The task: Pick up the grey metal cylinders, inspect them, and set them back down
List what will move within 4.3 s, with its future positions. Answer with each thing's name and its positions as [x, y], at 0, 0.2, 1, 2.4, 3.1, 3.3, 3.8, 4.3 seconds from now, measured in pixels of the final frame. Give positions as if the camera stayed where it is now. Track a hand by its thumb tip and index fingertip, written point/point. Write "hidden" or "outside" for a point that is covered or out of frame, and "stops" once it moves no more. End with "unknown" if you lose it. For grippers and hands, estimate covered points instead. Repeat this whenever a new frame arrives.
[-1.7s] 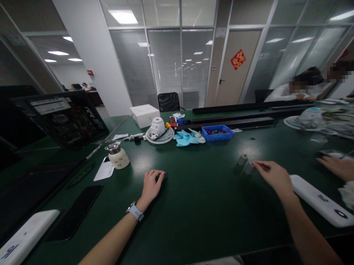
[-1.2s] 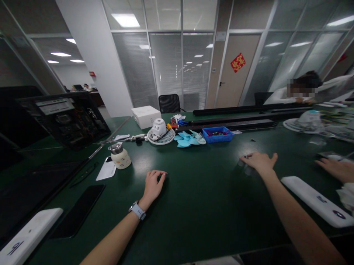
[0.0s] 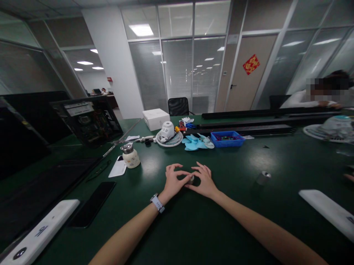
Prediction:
grey metal cylinder: [190, 180] [191, 179] [194, 174] [202, 175] [196, 175] [196, 175] [206, 171] [216, 167]
left hand: [191, 176]/[191, 174] [187, 174]/[188, 172] [174, 174]/[175, 173] [176, 177]/[177, 176] [181, 183]/[179, 177] [171, 172]/[175, 171] [168, 169]/[172, 171] [168, 170]/[172, 172]
right hand: [187, 186]/[190, 177] [187, 187]/[190, 177] [195, 173]/[189, 170] [197, 168]/[196, 170] [195, 171]/[193, 172] [190, 178]/[191, 168] [181, 183]/[177, 174] [214, 170]/[213, 166]

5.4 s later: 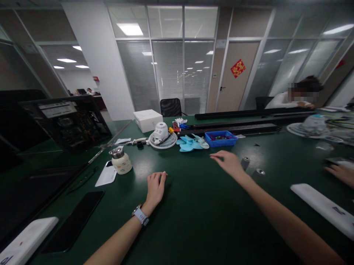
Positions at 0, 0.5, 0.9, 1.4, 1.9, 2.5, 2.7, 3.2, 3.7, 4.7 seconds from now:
grey metal cylinder: [258, 176] [258, 176] [258, 176] [258, 176] [258, 176] [258, 176] [257, 175] [187, 184] stops
small dark screw: [211, 157] [243, 156] [243, 156] hidden hidden hidden hidden hidden hidden hidden
left hand: [164, 174]/[167, 175] [165, 174]/[167, 176] [165, 174]/[167, 176] [165, 174]/[167, 176] [166, 175]/[168, 176] [167, 175]/[168, 176] [167, 175]/[168, 176] [172, 178]/[172, 177] [184, 181]/[185, 179] [176, 178]/[177, 176]
right hand: [213, 158]/[210, 158] [246, 157]/[243, 156] [246, 156]/[243, 155] [247, 157]/[245, 156] [244, 159]/[244, 157] [251, 169]/[261, 158] [250, 177]/[255, 173] [184, 191]/[183, 180] [179, 190]/[179, 182] [181, 189]/[181, 181]

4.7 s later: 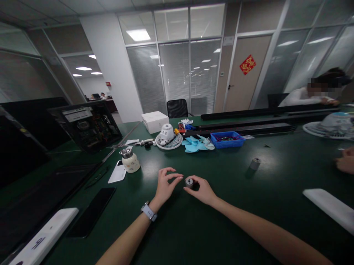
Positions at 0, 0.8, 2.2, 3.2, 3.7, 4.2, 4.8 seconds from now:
grey metal cylinder: [255, 164] [255, 164] [255, 164] [255, 164] [255, 164] [244, 162] [189, 183]
grey metal cylinder: [189, 183] [196, 178] [264, 176] stops
small dark screw: [183, 177] [179, 185] [188, 183] [268, 170] hidden hidden hidden
left hand: [181, 178]/[182, 177] [171, 175]/[174, 175] [172, 177]/[175, 178] [168, 178]/[171, 186] [168, 179]/[171, 186] [169, 179]/[171, 186] [186, 180]/[187, 177]
right hand: [186, 189]/[185, 181] [197, 177]/[193, 172] [191, 182]/[190, 180] [269, 171]/[270, 171] [261, 162]/[274, 160] [240, 162]/[246, 161] [187, 189]/[188, 179]

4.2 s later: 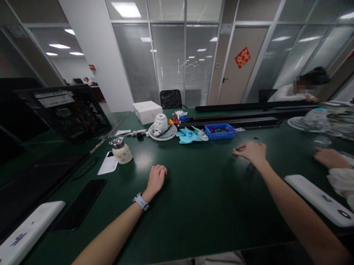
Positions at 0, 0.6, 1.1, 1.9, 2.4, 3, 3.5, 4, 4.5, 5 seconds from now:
grey metal cylinder: [237, 152] [185, 172] [186, 172] [194, 164] [247, 152] [248, 155] stops
grey metal cylinder: [252, 165] [252, 165] [252, 165] [252, 165] [252, 165] [252, 165] [252, 165] [252, 165] [252, 165] [243, 163]
small dark screw: hidden hidden [174, 167] [172, 173] [172, 173] [172, 173] [184, 164] [250, 149] hidden hidden
left hand: [163, 169]/[166, 176] [181, 170]/[182, 167] [172, 167]/[173, 165] [168, 166]/[167, 170] [168, 168]/[166, 171] [166, 167]/[165, 174] [162, 167]/[164, 174] [163, 167]/[165, 174] [164, 167]/[165, 174] [166, 166]/[165, 174]
right hand: [233, 152]/[238, 151] [182, 178]/[182, 169] [184, 177]/[184, 170] [196, 163]/[191, 159] [242, 151]/[247, 151] [201, 159]/[201, 153] [188, 163]/[187, 162] [250, 148]/[251, 149] [251, 150]/[255, 152] [235, 166]/[238, 165]

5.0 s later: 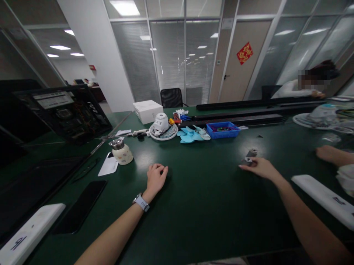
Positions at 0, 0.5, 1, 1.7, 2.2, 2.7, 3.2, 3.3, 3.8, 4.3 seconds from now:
grey metal cylinder: [247, 163] [184, 174] [191, 172] [203, 168] [261, 159] [262, 162] stops
small dark screw: hidden hidden [175, 172] [175, 174] [175, 174] [175, 174] [219, 153] [246, 150] [263, 156] hidden
left hand: [167, 167]/[167, 174] [183, 172]/[184, 168] [174, 173]/[175, 170] [169, 168]/[171, 166] [169, 169]/[171, 166] [167, 167]/[166, 165] stops
right hand: [239, 166]/[242, 165] [180, 179]/[182, 176] [187, 176]/[187, 170] [203, 163]/[200, 159] [254, 161]/[262, 155] [187, 180]/[185, 169] [222, 157]/[220, 155] [246, 153]/[245, 152] [264, 157]/[264, 157] [250, 151]/[261, 151]

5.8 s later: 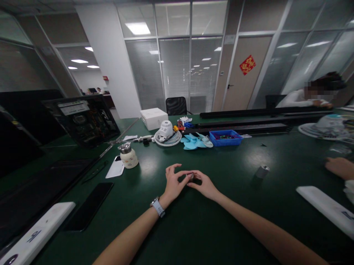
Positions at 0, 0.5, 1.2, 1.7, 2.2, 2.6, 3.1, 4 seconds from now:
grey metal cylinder: [190, 177] [190, 178] [193, 175] [196, 174] [219, 160] [256, 162] [254, 164] [254, 164]
small dark screw: hidden hidden [177, 177] [176, 179] [176, 179] [176, 179] [176, 179] [258, 157]
left hand: [189, 175]/[190, 172] [188, 174]/[188, 173] [176, 176]/[176, 175] [168, 169]/[171, 169] [168, 172]/[170, 180] [167, 173]/[169, 181] [166, 171]/[170, 176] [166, 174]/[170, 180]
right hand: [188, 183]/[188, 173] [188, 185]/[188, 176] [194, 181]/[193, 172] [191, 178]/[193, 171] [220, 161]/[222, 155] [252, 161]/[257, 158] [191, 175]/[190, 168] [260, 158]/[261, 159]

